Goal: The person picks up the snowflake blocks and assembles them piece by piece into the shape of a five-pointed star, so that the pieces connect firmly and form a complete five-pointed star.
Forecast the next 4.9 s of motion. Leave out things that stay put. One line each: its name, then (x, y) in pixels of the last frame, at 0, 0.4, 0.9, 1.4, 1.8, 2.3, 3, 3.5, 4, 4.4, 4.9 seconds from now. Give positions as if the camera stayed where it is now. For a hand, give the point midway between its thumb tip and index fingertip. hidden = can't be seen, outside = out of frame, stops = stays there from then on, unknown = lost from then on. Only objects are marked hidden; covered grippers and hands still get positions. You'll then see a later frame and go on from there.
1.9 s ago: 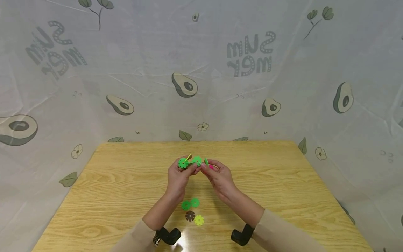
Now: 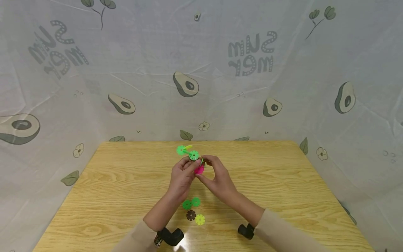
green snowflake disc: (196, 202) (196, 202) (196, 202) (196, 202) (196, 201) (196, 202) (200, 196) (209, 162) (203, 164) stops
left hand: (202, 159) (201, 159) (198, 160) (199, 164) stops
right hand: (202, 167) (201, 167) (203, 167) (200, 198) (197, 202) (197, 204) (203, 197) (211, 163) (205, 165) stops

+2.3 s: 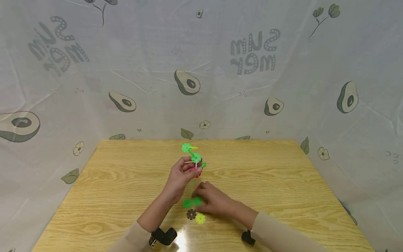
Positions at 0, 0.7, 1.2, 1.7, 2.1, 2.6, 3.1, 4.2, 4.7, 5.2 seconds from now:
multicolored snowflake block assembly: (196, 159) (193, 158) (193, 158) (193, 159) (194, 159) (196, 159) (196, 158) (185, 154) stops
green snowflake disc: (197, 202) (201, 195) (210, 161) (204, 163) (204, 164) (205, 166) (207, 162) (195, 158) stops
left hand: (202, 164) (200, 165) (200, 164) (199, 164) (200, 165) (202, 164) (203, 163) (192, 159) stops
right hand: (198, 203) (204, 196) (212, 162) (206, 164) (206, 166) (207, 167) (210, 165) (209, 174) (204, 166) (200, 160)

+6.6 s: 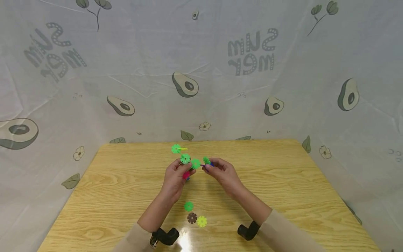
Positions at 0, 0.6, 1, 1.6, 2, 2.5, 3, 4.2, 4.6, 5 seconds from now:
multicolored snowflake block assembly: (186, 160) (186, 161) (186, 161) (187, 162) (186, 159) (184, 161) (185, 158) (183, 157) (163, 152) (162, 154)
green snowflake disc: (196, 164) (196, 165) (196, 166) (197, 166) (195, 165) (191, 168) (191, 164) (186, 162) (166, 156) (166, 158)
blue, green and brown snowflake cluster: (209, 163) (209, 164) (209, 165) (210, 166) (208, 166) (203, 172) (203, 171) (198, 171) (178, 165) (178, 167)
left hand: (195, 162) (195, 163) (196, 163) (197, 164) (195, 161) (191, 163) (190, 159) (198, 162) (178, 156) (176, 157)
right hand: (210, 164) (209, 164) (208, 164) (208, 164) (206, 164) (204, 170) (204, 170) (199, 170) (201, 172) (197, 184)

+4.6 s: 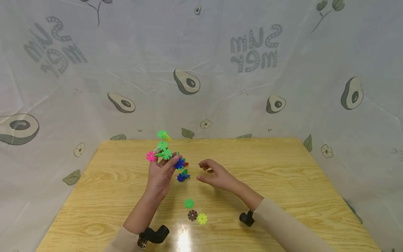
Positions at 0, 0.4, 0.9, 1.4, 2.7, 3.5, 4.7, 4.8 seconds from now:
multicolored snowflake block assembly: (164, 150) (163, 151) (166, 151) (171, 151) (188, 152) stops
green snowflake disc: (167, 154) (167, 156) (170, 155) (174, 156) (190, 157) stops
green snowflake disc: (190, 204) (190, 204) (190, 204) (189, 203) (206, 155) (202, 159) stops
blue, green and brown snowflake cluster: (179, 163) (179, 164) (181, 164) (185, 165) (198, 170) (194, 174) stops
left hand: (179, 154) (177, 155) (181, 155) (184, 156) (200, 158) (196, 159) stops
right hand: (202, 170) (198, 182) (195, 200) (191, 204) (209, 157) (204, 161) stops

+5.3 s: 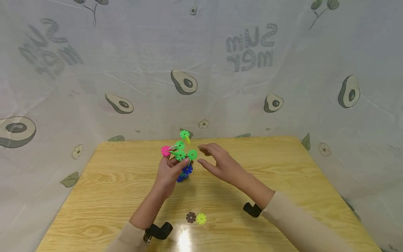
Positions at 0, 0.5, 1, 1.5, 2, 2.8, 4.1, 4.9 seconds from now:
multicolored snowflake block assembly: (180, 150) (171, 149) (171, 148) (171, 148) (172, 148) (174, 149) (179, 153) (179, 153)
green snowflake disc: (181, 155) (171, 153) (172, 152) (172, 153) (172, 152) (174, 154) (178, 158) (179, 159)
green snowflake disc: (193, 155) (184, 150) (184, 150) (183, 150) (185, 150) (187, 154) (191, 157) (191, 159)
blue, light blue and green snowflake cluster: (182, 178) (182, 178) (183, 175) (182, 172) (190, 168) (205, 161) stops
left hand: (189, 154) (180, 151) (180, 151) (180, 151) (180, 150) (183, 152) (187, 155) (188, 155)
right hand: (202, 157) (191, 187) (187, 178) (182, 171) (184, 169) (206, 164) (204, 159) (204, 159)

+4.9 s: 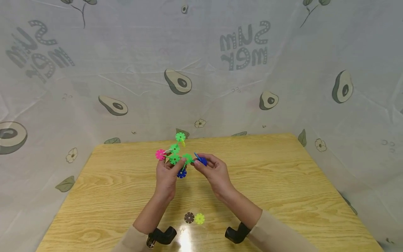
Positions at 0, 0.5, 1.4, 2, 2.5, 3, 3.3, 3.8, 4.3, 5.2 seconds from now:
multicolored snowflake block assembly: (175, 154) (176, 155) (176, 158) (177, 155) (178, 148) (179, 147) (180, 146) (174, 146) (175, 146) (178, 144)
green snowflake disc: (174, 160) (175, 160) (173, 161) (173, 158) (174, 150) (175, 148) (176, 145) (169, 145) (171, 143) (174, 142)
green snowflake disc: (187, 159) (188, 160) (186, 165) (185, 161) (184, 154) (184, 153) (186, 152) (178, 152) (179, 151) (182, 150)
blue, green and brown snowflake cluster: (182, 173) (182, 174) (178, 177) (177, 174) (172, 164) (172, 163) (172, 160) (164, 160) (165, 158) (168, 157)
blue, light blue and green snowflake cluster: (201, 160) (201, 161) (198, 169) (197, 168) (194, 165) (195, 165) (196, 164) (187, 166) (188, 165) (190, 164)
left hand: (184, 155) (185, 155) (184, 159) (183, 155) (186, 156) (192, 158) (194, 156) (189, 156) (189, 155) (191, 154)
right hand: (200, 159) (200, 160) (198, 169) (198, 167) (196, 164) (196, 163) (196, 163) (200, 170) (200, 214) (199, 222)

